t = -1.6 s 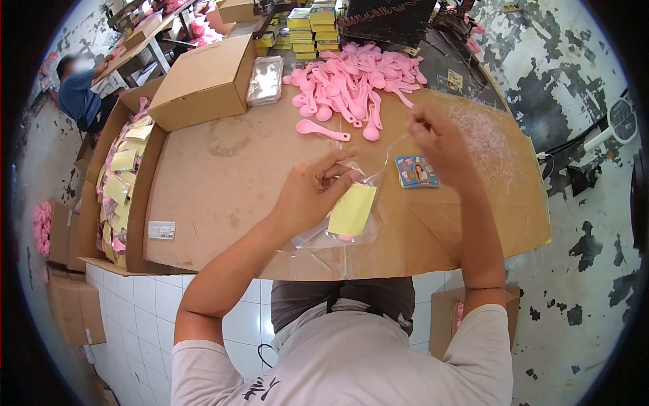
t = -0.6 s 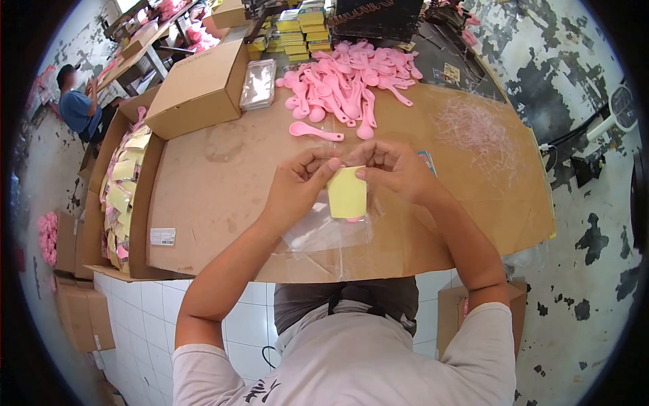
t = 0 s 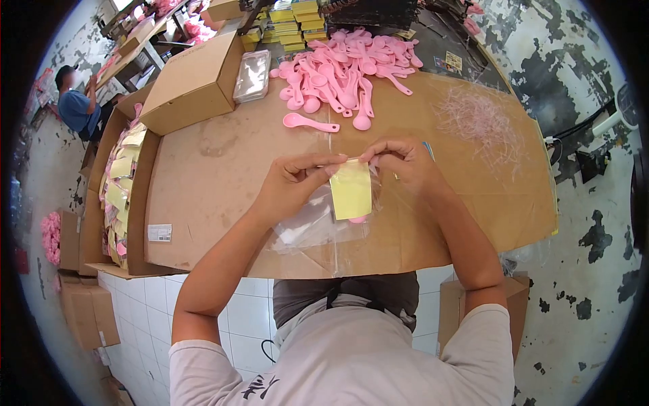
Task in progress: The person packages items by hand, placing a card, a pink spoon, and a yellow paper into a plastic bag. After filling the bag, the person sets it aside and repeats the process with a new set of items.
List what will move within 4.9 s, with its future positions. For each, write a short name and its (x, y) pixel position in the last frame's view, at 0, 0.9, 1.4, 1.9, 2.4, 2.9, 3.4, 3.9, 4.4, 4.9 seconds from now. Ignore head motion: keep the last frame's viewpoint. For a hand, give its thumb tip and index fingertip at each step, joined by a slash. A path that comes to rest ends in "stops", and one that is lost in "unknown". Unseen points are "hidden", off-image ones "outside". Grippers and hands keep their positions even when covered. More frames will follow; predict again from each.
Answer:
clear packet with yellow card and pink spoon: (351, 190) (334, 187) hidden hidden hidden hidden hidden hidden hidden hidden
clear plastic bag: hidden hidden (316, 200) (330, 199) (317, 190) (324, 199) (330, 197) (336, 196) (333, 193) (335, 205)
blue picture card with yellow back: (428, 150) (418, 157) (413, 160) (405, 150) (392, 152) (380, 152) (347, 178) (331, 200) (328, 193) (330, 213)
pink plastic spoon: (367, 99) (367, 99) (367, 99) (367, 99) (367, 99) (367, 99) (367, 99) (369, 95) (375, 139) (353, 192)
left hand: (333, 170)/(342, 161) (318, 181)/(318, 169) (265, 166)/(268, 149) (341, 189)/(335, 182) (333, 165)/(329, 150) (346, 179)/(339, 141) (344, 176)/(343, 143) (339, 172)/(344, 152) (340, 170)/(342, 157) (352, 192)/(359, 179)
right hand: (373, 160)/(362, 159) (375, 175)/(363, 153) (419, 158)/(416, 141) (414, 149)/(415, 141) (398, 148)/(396, 141) (389, 145)/(383, 134) (362, 162)/(359, 155) (367, 100)/(375, 91) (389, 133)/(382, 130) (360, 165)/(337, 146)

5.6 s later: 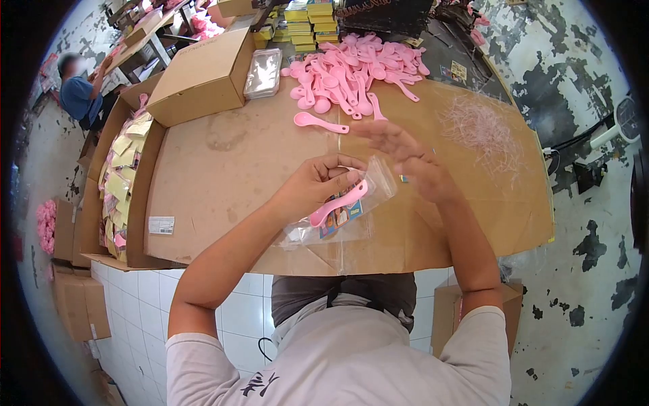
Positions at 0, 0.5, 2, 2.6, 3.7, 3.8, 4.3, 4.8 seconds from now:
clear plastic bag: (343, 205) (378, 189) (335, 209) (343, 212) (347, 188) (357, 183) (366, 183) (365, 181)
blue picture card with yellow back: (342, 213) (383, 200) (334, 214) (341, 217) (347, 190) (356, 185) (365, 185) (365, 182)
pink plastic spoon: (338, 204) (382, 178) (317, 238) (323, 241) (346, 217) (355, 213) (367, 211) (367, 210)
left hand: (357, 177)/(366, 173) (343, 162)/(354, 144) (356, 178)/(355, 153) (359, 185)/(359, 154) (343, 155)/(345, 151) (348, 159)/(350, 155) (350, 162)/(350, 157) (344, 160)/(346, 151)
right hand: (393, 166)/(361, 133) (386, 160)/(382, 153) (416, 121)/(415, 109) (370, 148)/(372, 136) (363, 162)/(356, 154) (370, 158)/(364, 152) (388, 140)/(383, 135) (380, 158)/(373, 154)

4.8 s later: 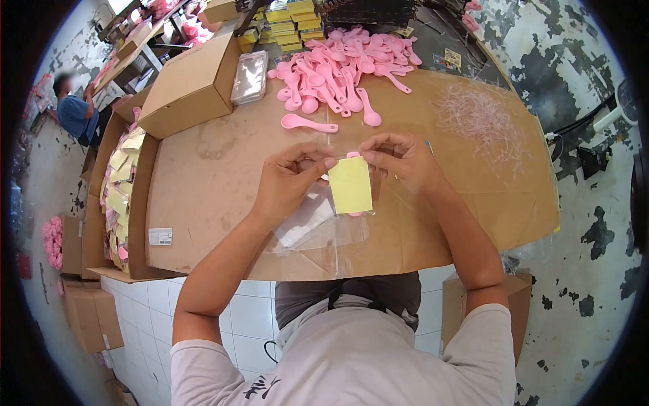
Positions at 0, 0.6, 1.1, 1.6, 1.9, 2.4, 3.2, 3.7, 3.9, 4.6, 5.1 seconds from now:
clear plastic bag: (351, 184) (354, 185) (352, 185) (332, 191) (113, 156) hidden hidden hidden hidden hidden hidden
blue picture card with yellow back: (351, 185) (354, 186) (352, 186) (332, 192) (113, 158) hidden hidden hidden hidden hidden hidden
pink plastic spoon: (356, 213) (358, 214) (355, 214) (343, 224) hidden hidden hidden hidden hidden hidden hidden
clear plastic bag: hidden hidden hidden hidden (315, 203) (321, 199) (302, 187) (317, 202) (322, 204) (329, 191) (328, 194)
blue picture card with yellow back: (399, 163) (399, 163) (399, 163) (399, 163) (399, 163) (416, 166) (349, 178) (340, 180) (329, 185) (276, 208) (279, 213)
pink plastic spoon: (368, 109) (368, 109) (368, 109) (368, 109) (368, 109) (368, 109) (368, 109) (368, 109) (368, 109) (379, 109) (366, 128)
left hand: (330, 162)/(332, 152) (328, 164)/(333, 158) (330, 165)/(329, 149) (315, 194)/(319, 177) (159, 172)/(166, 150) (320, 178)/(314, 170) (309, 157)/(310, 142) (336, 180)/(336, 152) (340, 184)/(342, 156) (325, 169)/(327, 147) (330, 170)/(333, 148)
right hand: (368, 157)/(361, 153) (370, 160)/(364, 157) (367, 163)/(359, 150) (371, 177)/(360, 162) (415, 147)/(414, 131) (421, 151)/(423, 141) (370, 176)/(364, 168) (369, 168)/(365, 148) (358, 168)/(353, 158) (362, 92)/(368, 87) (375, 104)/(369, 83)

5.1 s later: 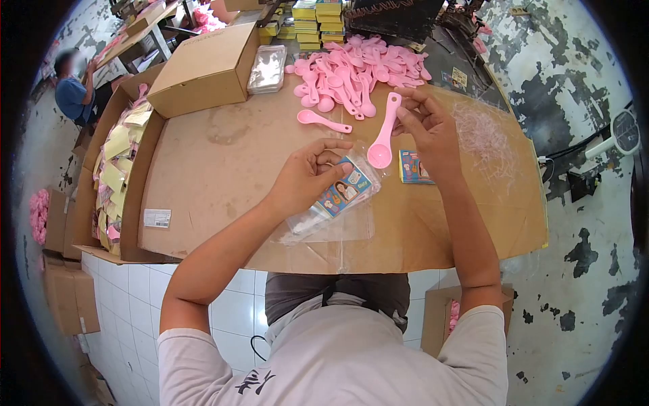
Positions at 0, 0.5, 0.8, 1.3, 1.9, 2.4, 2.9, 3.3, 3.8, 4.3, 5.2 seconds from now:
clear plastic bag: (342, 190) (342, 193) (341, 197) (343, 196) (364, 187) (351, 202) (342, 188) (349, 183) (357, 186) (361, 188) (174, 124)
blue picture card with yellow back: (342, 190) (342, 194) (343, 197) (349, 200) (367, 189) (351, 202) (342, 191) (349, 185) (357, 186) (362, 188) (175, 124)
pink plastic spoon: (385, 132) (380, 143) (371, 146) (338, 195) (352, 205) (335, 222) (330, 218) (343, 213) (352, 214) (357, 216) (206, 122)
thin adhesive backing strip: hidden hidden hidden hidden hidden (351, 142) (472, 142) hidden hidden hidden hidden
left hand: (348, 166)/(352, 147) (350, 167)/(355, 159) (347, 166)/(354, 158) (348, 165)/(356, 153) (361, 173)/(367, 149) (353, 171)/(356, 140) (342, 156)/(346, 138) (341, 147)/(347, 139) (345, 159)/(351, 151) (341, 169)/(353, 159) (165, 150)/(173, 135)
right hand: (399, 111)/(394, 91) (394, 124)/(390, 105) (387, 131)/(384, 112) (373, 169)/(366, 161) (380, 163)/(375, 149) (361, 157)/(363, 140) (483, 130)/(478, 127) (453, 129)/(457, 105) (374, 163)/(366, 153) (384, 164)/(375, 161) (416, 159)/(414, 146)

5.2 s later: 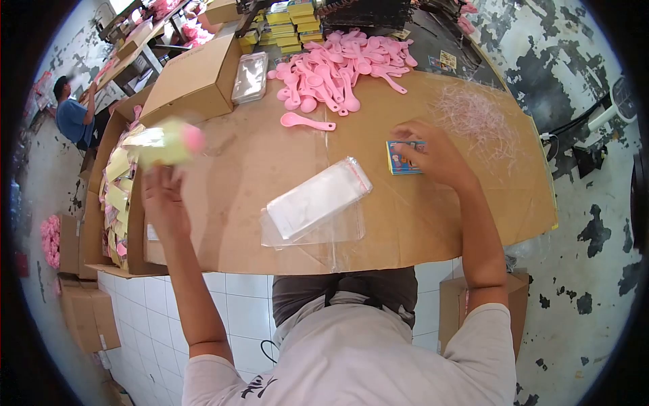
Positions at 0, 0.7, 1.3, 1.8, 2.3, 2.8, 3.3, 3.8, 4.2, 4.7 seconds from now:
clear plastic bag: (318, 198) (324, 196) (300, 184) (315, 198) (321, 195) (308, 174) (316, 181) (326, 200) (323, 206) (343, 181)
blue picture card with yellow back: (406, 157) (409, 156) (361, 165) (354, 157) (299, 186) (275, 176) (289, 180) (310, 195) (269, 215) (241, 203)
pink plastic spoon: (306, 122) (306, 122) (306, 122) (306, 122) (306, 122) (296, 123) (368, 130) (328, 196) (329, 203) (338, 182)
left hand: (155, 168)/(163, 154) (328, 177)/(320, 166) (308, 145)/(304, 128) (334, 171)/(330, 139) (329, 166)/(328, 143) (309, 144)/(311, 127) (323, 160)/(324, 142) (337, 172)/(342, 161) (334, 172)/(347, 160) (333, 175)/(340, 144)
right hand: (400, 149)/(398, 136) (414, 145)/(415, 137) (374, 170)/(367, 157) (372, 162)/(367, 144) (350, 171)/(343, 168) (318, 129)/(310, 115) (385, 128)/(376, 124) (335, 176)/(315, 149) (349, 171)/(343, 166) (350, 147)/(356, 140)

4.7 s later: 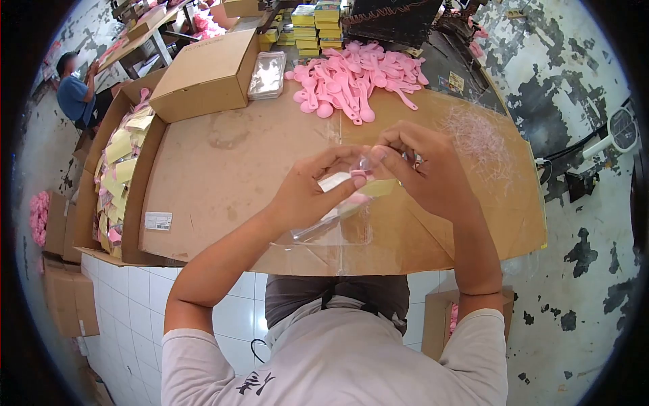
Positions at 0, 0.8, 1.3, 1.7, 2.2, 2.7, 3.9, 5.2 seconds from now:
clear plastic bag: (368, 187) (350, 200) (349, 186) (356, 184) (361, 179) (367, 183) hidden (181, 166)
blue picture card with yellow back: (375, 189) (350, 203) (349, 188) (355, 186) (360, 180) (367, 184) hidden (183, 167)
pink plastic spoon: (358, 188) (349, 207) (345, 216) (353, 215) (351, 206) (358, 210) hidden (175, 166)
clear plastic bag: hidden hidden hidden hidden hidden hidden (327, 199) (322, 182)
blue picture card with yellow back: (423, 161) (423, 161) (423, 161) (423, 161) (423, 161) (423, 161) (422, 169) (394, 163)
thin adhesive backing strip: hidden (375, 146) (494, 144) hidden hidden hidden hidden hidden
left hand: (356, 181)/(364, 151) (350, 176)/(356, 153) (335, 151)/(341, 138) (339, 151)/(340, 134) (343, 159)/(348, 154) (341, 162)/(348, 155) (209, 148)/(219, 137) (337, 154)/(333, 134)
right hand: (380, 155)/(385, 149) (396, 122)/(400, 113) (496, 150)/(499, 131) (377, 171)/(372, 147) (371, 162)/(364, 152) (381, 159)/(372, 158) (424, 166)/(423, 151) (391, 171)/(388, 161)

